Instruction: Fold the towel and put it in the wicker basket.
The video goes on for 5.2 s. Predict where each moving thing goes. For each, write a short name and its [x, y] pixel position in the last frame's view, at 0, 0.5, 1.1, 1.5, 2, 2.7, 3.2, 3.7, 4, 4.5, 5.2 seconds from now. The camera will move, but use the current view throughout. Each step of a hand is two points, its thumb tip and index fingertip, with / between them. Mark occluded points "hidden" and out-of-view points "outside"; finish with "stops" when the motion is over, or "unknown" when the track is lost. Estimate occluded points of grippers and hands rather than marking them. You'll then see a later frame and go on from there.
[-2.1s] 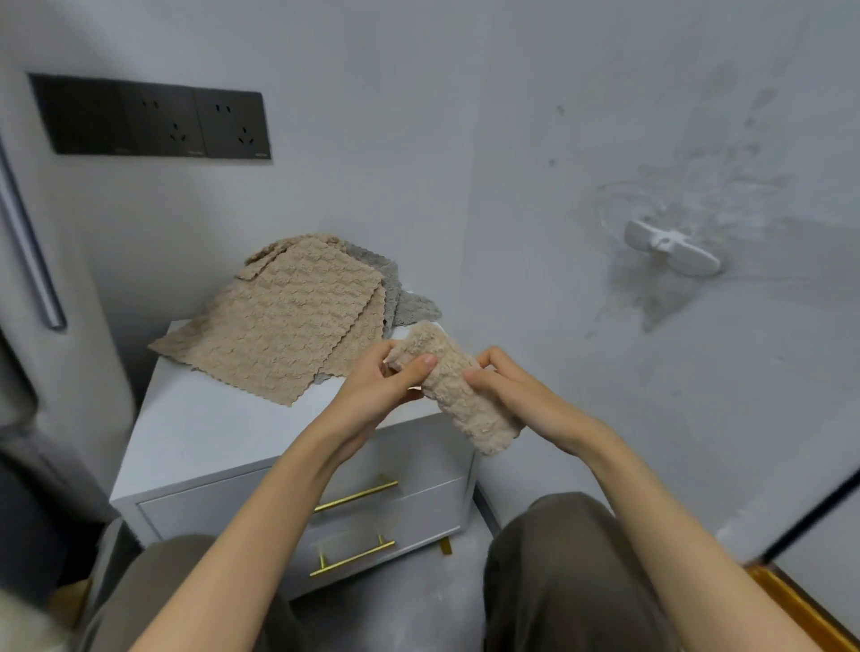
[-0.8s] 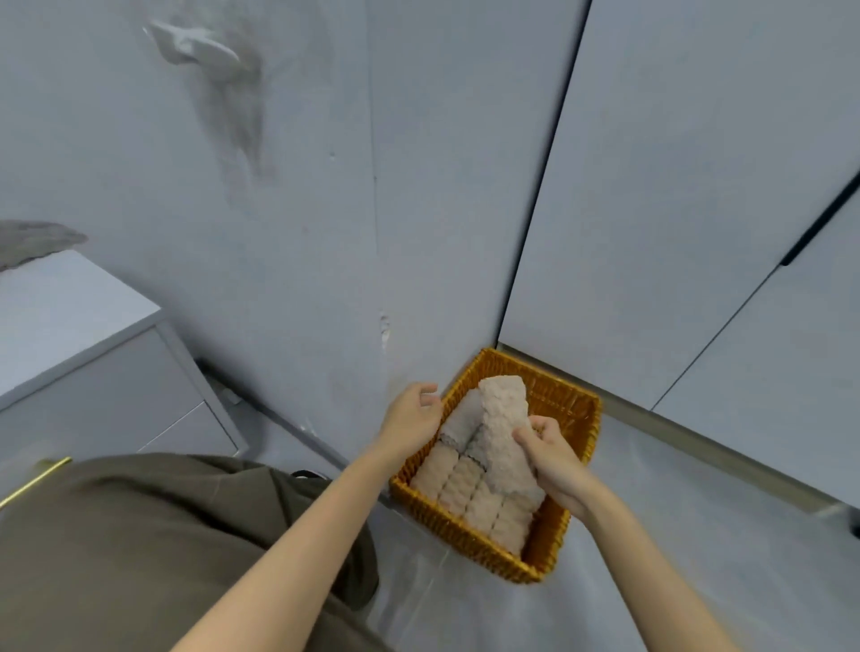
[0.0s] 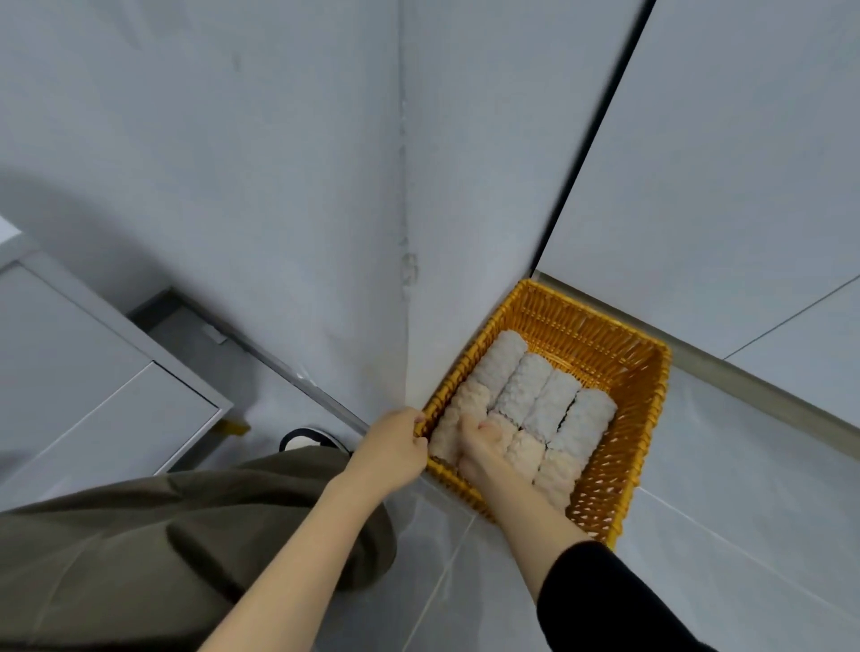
beige textured towel: [458, 419] [451, 427] [447, 426] [448, 452] [448, 452] hidden hidden hidden hidden hidden hidden
left hand: [427, 430]/[426, 404] [428, 427]/[430, 404] [422, 424]/[426, 405] [411, 405]/[419, 389] [256, 383]/[278, 350] unknown
right hand: [462, 410]/[477, 425] [451, 431]/[472, 385] [440, 446]/[467, 402] [453, 408]/[450, 387] [325, 402]/[282, 374] unknown

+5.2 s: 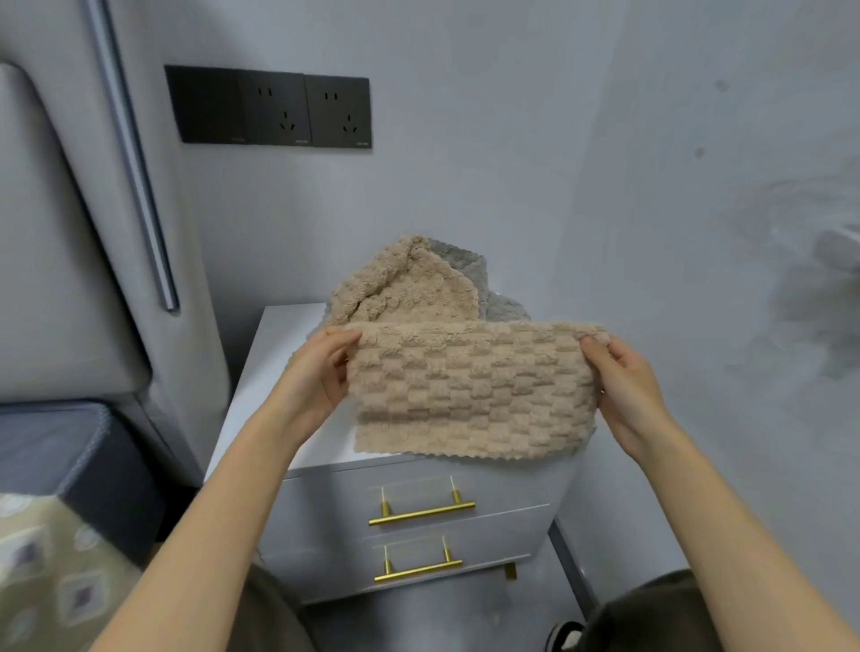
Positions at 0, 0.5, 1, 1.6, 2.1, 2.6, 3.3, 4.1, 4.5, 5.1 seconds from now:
beige checkered towel: [473, 387] [480, 388] [465, 382] [461, 394] [467, 377] [466, 378] [468, 382] [465, 409] stops
left hand: [362, 334]/[357, 339] [382, 362]/[376, 332] [354, 306]/[351, 325] [384, 382]/[349, 397] [376, 359]/[366, 376] [380, 367]/[363, 380] [386, 394]/[364, 399] [402, 367]/[362, 397] [365, 376]/[355, 386] [370, 359]/[361, 351]
right hand: [582, 340]/[566, 337] [595, 347]/[587, 344] [591, 315]/[578, 319] [554, 384]/[570, 385] [577, 369]/[587, 380] [566, 371]/[574, 379] [560, 394]/[594, 397] [578, 384]/[570, 383] [555, 378]/[569, 385] [547, 363]/[557, 354]

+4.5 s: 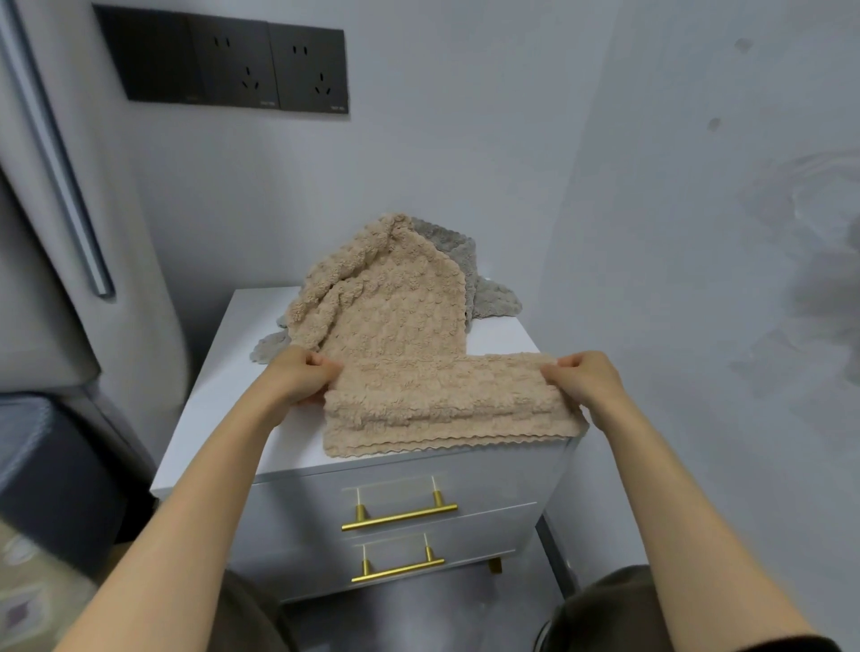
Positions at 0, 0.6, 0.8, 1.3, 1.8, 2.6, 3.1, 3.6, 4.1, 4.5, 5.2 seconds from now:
beige checkered towel: [450, 402] [448, 394] [446, 393] [447, 393] [448, 394] [452, 355] [425, 359] [426, 361] [468, 367] stops
left hand: [338, 369]/[326, 381] [345, 351]/[335, 341] [345, 351]/[345, 332] [416, 394]/[409, 353] [362, 381]/[353, 353] [393, 351]/[393, 338] [344, 384]/[382, 370] [350, 405]/[373, 385] [438, 443]/[447, 427] [431, 397]/[397, 435] [438, 419]/[468, 401]
right hand: [546, 372]/[561, 380] [538, 356]/[548, 346] [544, 353]/[553, 330] [462, 395]/[467, 360] [532, 401]/[550, 400] [541, 312]/[530, 287] [485, 317]/[473, 283] [417, 485]/[391, 414] [532, 437]/[494, 415] [519, 402]/[550, 442] [530, 419]/[519, 407]

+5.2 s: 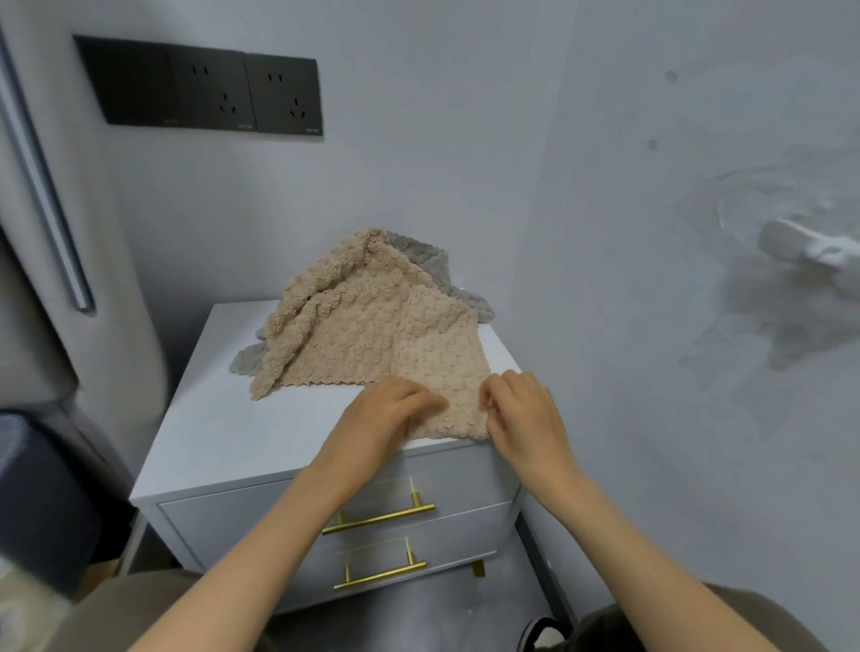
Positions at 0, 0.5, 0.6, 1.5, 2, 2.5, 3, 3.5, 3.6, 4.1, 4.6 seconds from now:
beige checkered towel: [443, 372] [442, 375] [443, 374] [442, 371] [442, 372] [445, 371] [448, 386] [447, 382] [446, 383] [446, 383] [449, 394]
left hand: [413, 420]/[441, 402] [413, 426]/[425, 394] [405, 425]/[418, 396] [399, 389]/[397, 379] [418, 424]/[432, 407] [405, 405]/[421, 384] [404, 392]/[397, 412] [418, 393]/[430, 391] [429, 400]/[437, 397] [401, 414]/[424, 385] [401, 397]/[393, 415]
right hand: [500, 418]/[488, 406] [484, 443]/[472, 413] [489, 436]/[474, 410] [496, 394]/[499, 380] [472, 424]/[455, 404] [495, 408]/[476, 387] [496, 396]/[498, 399] [492, 401]/[472, 386] [474, 406]/[456, 395] [488, 418]/[463, 390] [492, 399]/[488, 400]

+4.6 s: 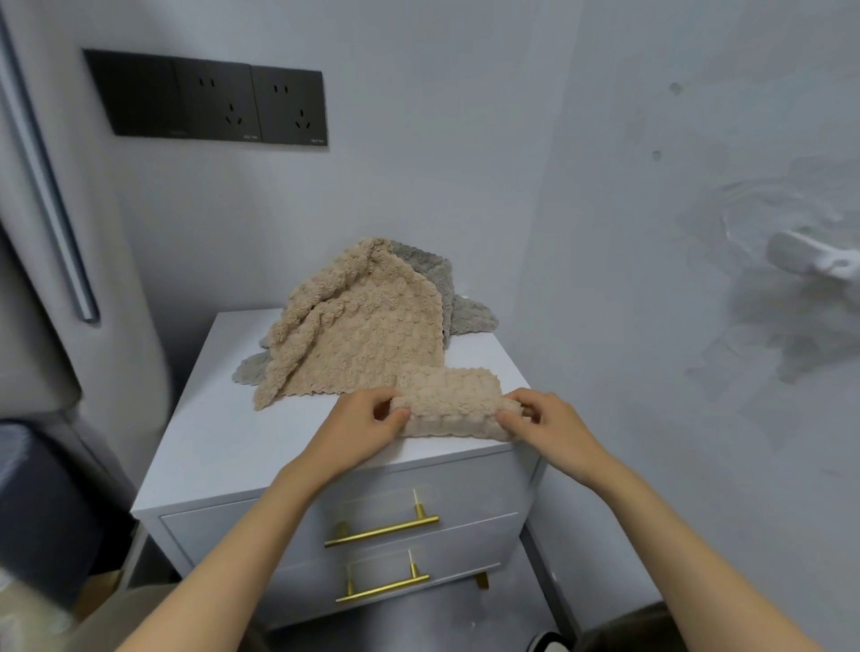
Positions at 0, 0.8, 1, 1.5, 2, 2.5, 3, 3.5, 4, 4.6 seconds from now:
beige checkered towel: [453, 405] [450, 407] [446, 407] [449, 405] [448, 410] [448, 415] [500, 409] [762, 511] outside outside
left hand: [405, 408]/[397, 426] [418, 409]/[435, 399] [425, 434]/[439, 414] [415, 417]/[428, 392] [418, 388]/[391, 414] [426, 410]/[392, 415] [469, 387]/[470, 392] [717, 451]/[686, 437] outside outside
right hand: [497, 410]/[493, 411] [478, 409]/[460, 399] [476, 440]/[456, 411] [488, 420]/[467, 392] [485, 392]/[496, 418] [478, 400]/[492, 418] [543, 393]/[539, 407] [779, 483]/[742, 486] outside outside

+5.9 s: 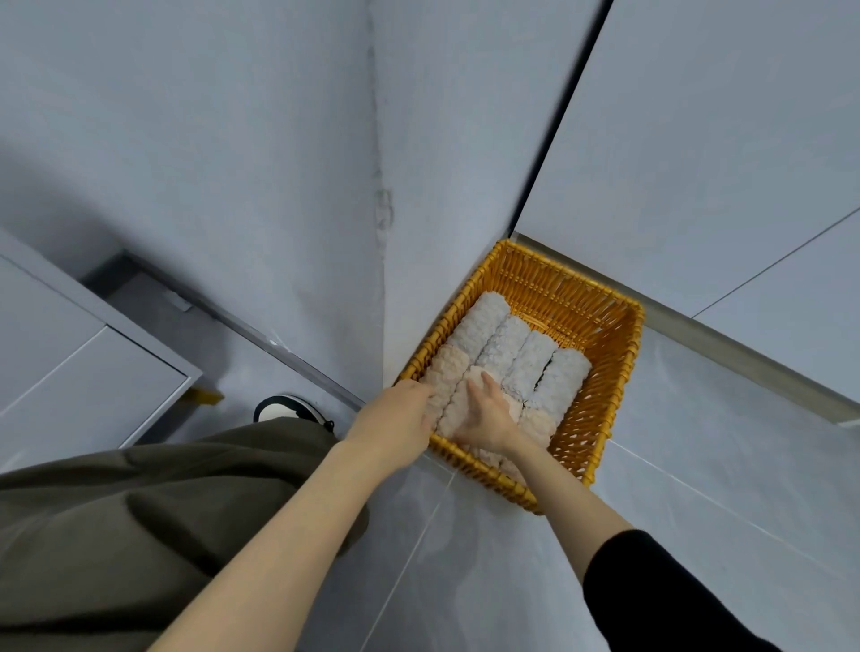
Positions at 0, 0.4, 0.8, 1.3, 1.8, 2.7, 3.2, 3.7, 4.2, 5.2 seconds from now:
beige checkered towel: [462, 402] [461, 404] [469, 424] [469, 424] hidden hidden hidden hidden hidden hidden
left hand: [432, 406]/[436, 385] [427, 406]/[431, 378] [430, 374]/[435, 349] [204, 268]/[238, 215] unknown
right hand: [453, 436]/[472, 379] [447, 432]/[475, 378] [474, 377]/[465, 355] [286, 304]/[207, 207] unknown

